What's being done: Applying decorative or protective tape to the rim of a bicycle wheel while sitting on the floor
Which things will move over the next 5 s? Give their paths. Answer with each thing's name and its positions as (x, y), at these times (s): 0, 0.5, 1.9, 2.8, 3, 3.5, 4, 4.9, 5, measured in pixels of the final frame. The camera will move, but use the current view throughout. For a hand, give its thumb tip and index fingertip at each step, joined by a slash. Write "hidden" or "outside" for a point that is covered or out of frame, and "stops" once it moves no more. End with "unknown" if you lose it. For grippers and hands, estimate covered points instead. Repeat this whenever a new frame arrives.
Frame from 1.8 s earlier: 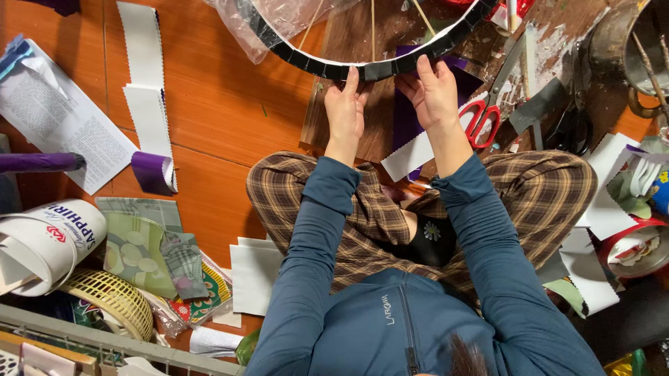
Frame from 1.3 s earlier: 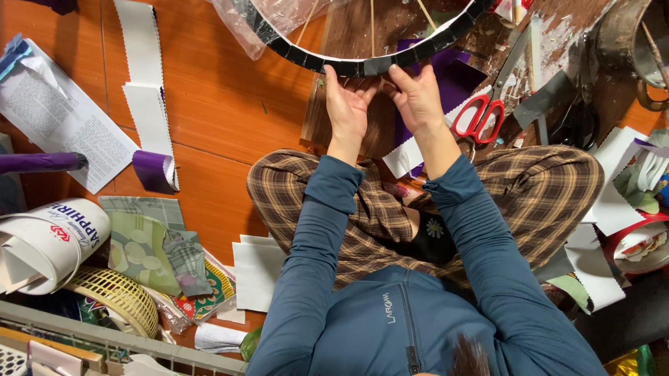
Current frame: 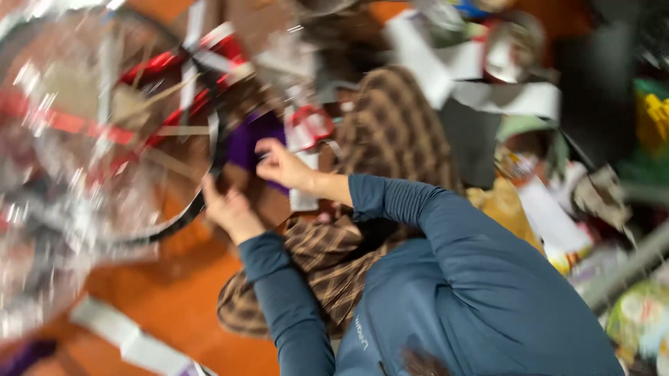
small yellow tape roll: hidden hidden outside (302, 178) (303, 179) (301, 174) (305, 176) (301, 169) (302, 167)
left hand: (208, 171)/(201, 177) (224, 160)/(194, 150) (242, 157)/(239, 152) (304, 180)/(289, 169) (298, 183)/(289, 175) (300, 180)/(286, 170) (295, 182)/(296, 177) (301, 178)/(298, 172) (302, 174)/(300, 169)
right hand: (256, 171)/(256, 145) (297, 183)/(293, 178) (511, 18)/outside (315, 182)/(308, 162) (315, 175)/(307, 154) (314, 172)/(307, 151) (310, 175)/(302, 154) (306, 169)/(298, 156) (307, 166)/(299, 153)

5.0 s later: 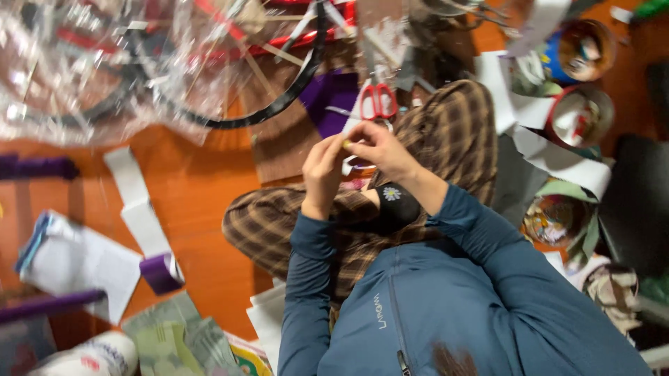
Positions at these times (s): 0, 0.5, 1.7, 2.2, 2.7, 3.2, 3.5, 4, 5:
small yellow tape roll: (346, 143) (351, 144) (356, 153) (352, 150) (343, 136) (337, 138) (337, 138) (343, 134) (328, 129)
left hand: (343, 145)/(345, 136) (349, 142)/(351, 134) (348, 151)/(346, 145) (348, 149)/(345, 140) (342, 146)/(337, 139) (338, 147)/(332, 146) (336, 143)/(335, 145) (348, 144)/(340, 130) (330, 130)/(318, 123)
right hand: (349, 148)/(348, 137) (351, 146)/(350, 142) (359, 155)/(354, 150) (355, 150)/(351, 150) (360, 139)/(358, 132) (343, 142)/(343, 133) (346, 137)/(348, 136) (350, 136)/(351, 137) (334, 130)/(331, 121)

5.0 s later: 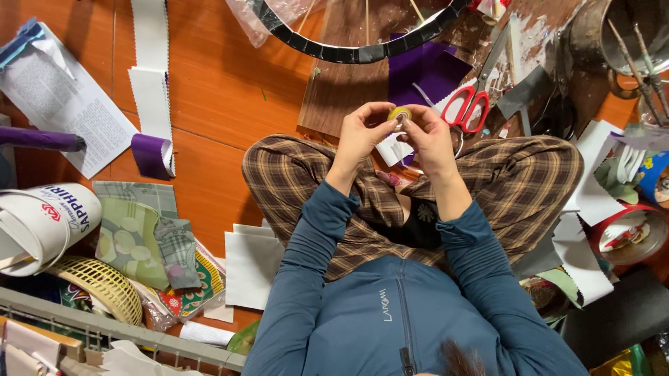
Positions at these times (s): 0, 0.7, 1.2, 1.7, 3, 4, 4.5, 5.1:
small yellow tape roll: (398, 117) (392, 123) (378, 107) (372, 90) (369, 87) (369, 88) (369, 84) (367, 83)
left hand: (401, 124)/(393, 106) (385, 105)/(385, 102) (374, 85)/(375, 82) (360, 45)/(360, 46) (356, 51)/(353, 53) (352, 77)/(357, 77) (362, 89)/(350, 95) (366, 59)/(355, 58)
right hand: (404, 120)/(405, 106) (391, 133)/(399, 122) (378, 117)/(376, 120) (371, 99)/(372, 105) (368, 95)/(370, 101) (369, 97)/(372, 100) (362, 91)/(366, 96) (362, 91)/(365, 95)

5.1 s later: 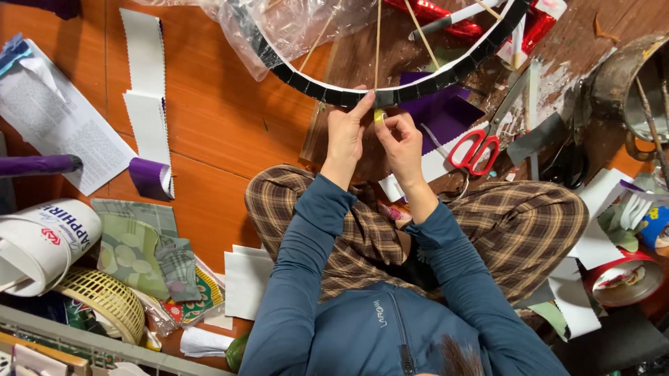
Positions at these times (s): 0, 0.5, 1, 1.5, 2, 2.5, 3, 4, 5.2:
small yellow tape roll: (379, 116) (381, 114) (380, 90) (391, 71) (391, 75) (395, 74) (396, 65) (383, 91) (391, 114)
left hand: (379, 92)/(366, 85) (380, 91)/(360, 82) (377, 90)/(361, 85) (378, 99)/(370, 89) (377, 102)/(370, 91) (377, 102)/(373, 95) (378, 101)/(376, 95) (375, 106)/(367, 87) (377, 79)/(375, 74)
right hand: (374, 125)/(377, 128) (379, 121)/(385, 125) (383, 114)/(391, 112) (409, 87)/(392, 80) (406, 93)/(393, 91) (408, 65)/(397, 61) (410, 61)/(397, 54) (395, 84)/(378, 80) (392, 118)/(399, 114)

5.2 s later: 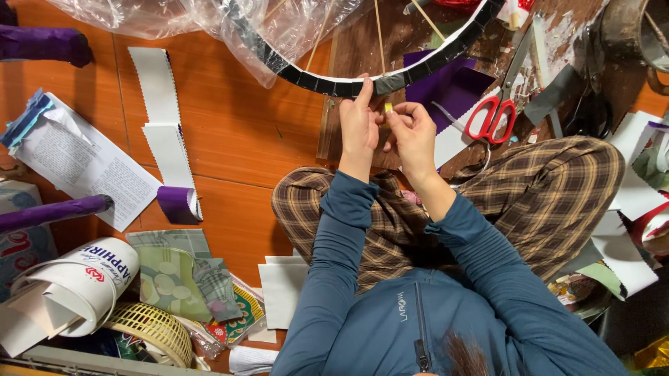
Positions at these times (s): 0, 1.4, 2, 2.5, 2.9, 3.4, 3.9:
small yellow tape roll: (388, 109) (382, 74) (382, 73) (380, 69) (388, 53) (393, 85) (390, 110)
left hand: (369, 77)/(367, 73) (382, 80)/(363, 85) (374, 90)/(366, 84) (375, 89)/(364, 82) (370, 87)/(367, 85) (375, 85)/(372, 87) (380, 82)/(364, 86)
right hand: (390, 112)/(396, 108) (388, 101)/(384, 99) (391, 63)/(390, 56) (376, 69)/(380, 62) (391, 38)/(408, 24) (397, 77)/(414, 76) (391, 117)/(398, 112)

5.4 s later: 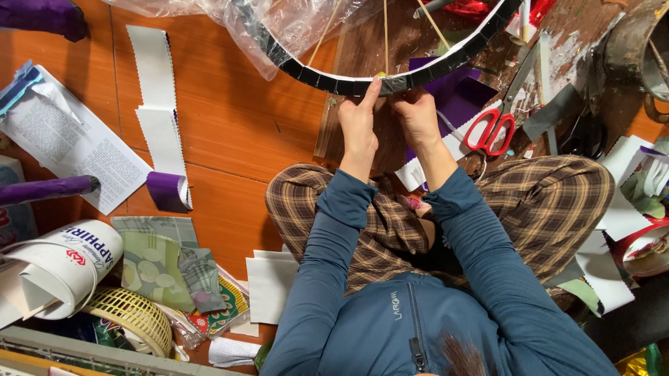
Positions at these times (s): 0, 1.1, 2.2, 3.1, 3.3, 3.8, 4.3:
small yellow tape roll: (382, 76) (379, 78) (376, 75) (385, 70) (387, 69) (387, 64) (399, 86)
left hand: (387, 77)/(375, 86) (384, 77)/(377, 87) (379, 79)/(372, 84) (372, 79)/(377, 83) (375, 80)/(380, 84) (376, 79)/(384, 84) (380, 78)/(384, 97)
right hand: (386, 101)/(393, 91) (388, 101)/(387, 108) (390, 99)/(397, 104) (390, 69)/(388, 59) (383, 51)/(376, 32) (384, 49)/(381, 42) (399, 70)/(397, 66)

